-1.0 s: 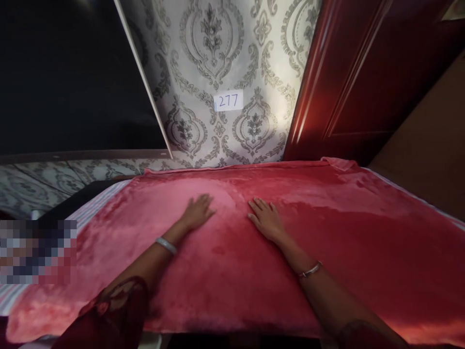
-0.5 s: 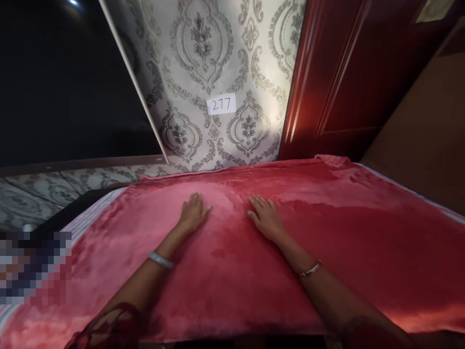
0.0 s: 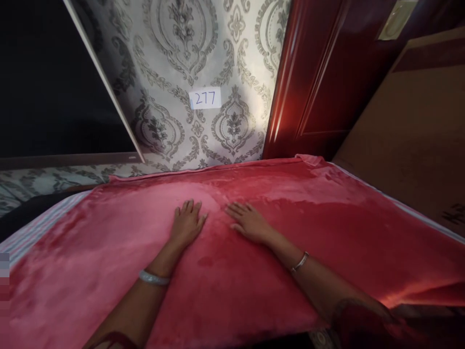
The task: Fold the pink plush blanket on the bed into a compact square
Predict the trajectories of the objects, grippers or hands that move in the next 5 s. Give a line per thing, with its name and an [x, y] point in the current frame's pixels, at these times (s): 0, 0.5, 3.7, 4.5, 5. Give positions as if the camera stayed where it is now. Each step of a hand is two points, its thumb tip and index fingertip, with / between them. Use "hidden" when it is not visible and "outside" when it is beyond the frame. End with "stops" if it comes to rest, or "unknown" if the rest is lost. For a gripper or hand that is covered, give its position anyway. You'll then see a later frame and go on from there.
left hand: [204, 214]/[199, 204] [203, 213]/[200, 204] [78, 231]/[87, 229] [72, 225]/[70, 217] unknown
right hand: [230, 225]/[225, 210] [319, 208]/[325, 201] [279, 212]/[278, 210] [227, 204]/[225, 205] [228, 199]/[228, 203]

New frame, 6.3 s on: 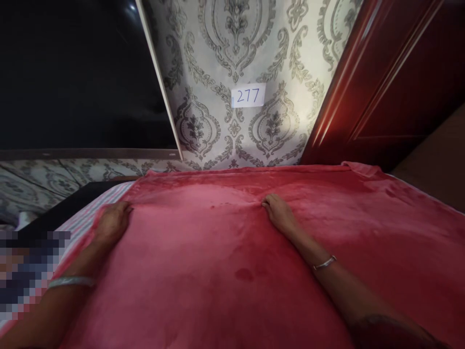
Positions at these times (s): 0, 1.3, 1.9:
pink plush blanket: [254, 252] [282, 268] [264, 269]
left hand: [131, 207]/[133, 207] [124, 247]/[130, 233] [121, 253]/[127, 253]
right hand: [265, 203]/[262, 207] [287, 226]/[280, 218] [287, 230]/[281, 226]

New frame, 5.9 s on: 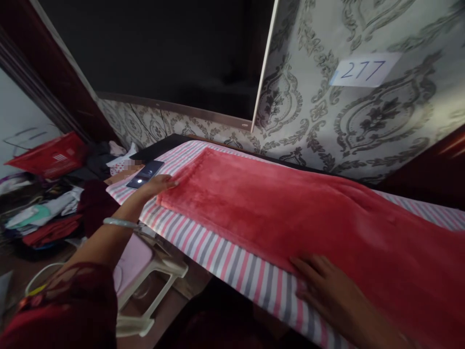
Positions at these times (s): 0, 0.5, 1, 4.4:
pink plush blanket: [320, 228] [354, 219] [353, 220] [319, 241]
left hand: [178, 179]/[173, 178] [182, 138]/[181, 144] unknown
right hand: [301, 280]/[289, 262] [394, 190]/[375, 188] [348, 233]/[335, 225] [333, 295]/[316, 278]

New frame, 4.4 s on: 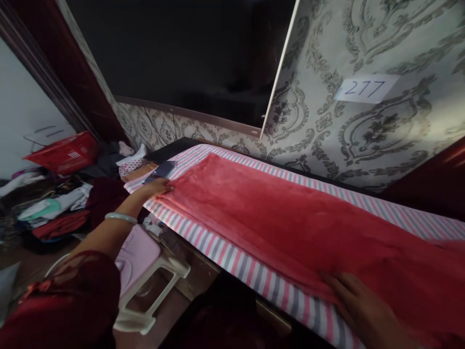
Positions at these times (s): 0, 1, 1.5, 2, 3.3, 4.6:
pink plush blanket: [327, 240] [336, 238] [336, 240] [334, 242] hidden [313, 234]
left hand: [176, 188]/[170, 187] [173, 192]/[164, 195] unknown
right hand: [340, 292]/[323, 276] [315, 255]/[303, 252] [313, 271]/[307, 268] [308, 295]/[306, 277] [273, 220]/[267, 203] [311, 194]/[312, 197]

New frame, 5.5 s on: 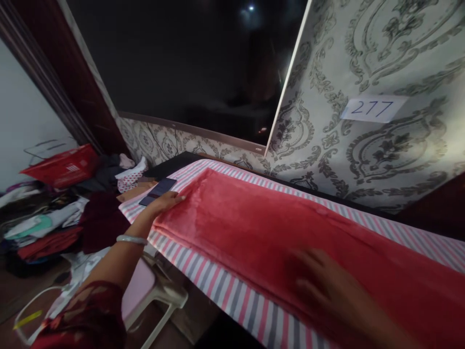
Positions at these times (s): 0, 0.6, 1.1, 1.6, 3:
pink plush blanket: [327, 247] [341, 265] [331, 260] [310, 243] [234, 218]
right hand: [302, 272]/[290, 251] [330, 309]/[302, 281] [323, 311]/[301, 287] unknown

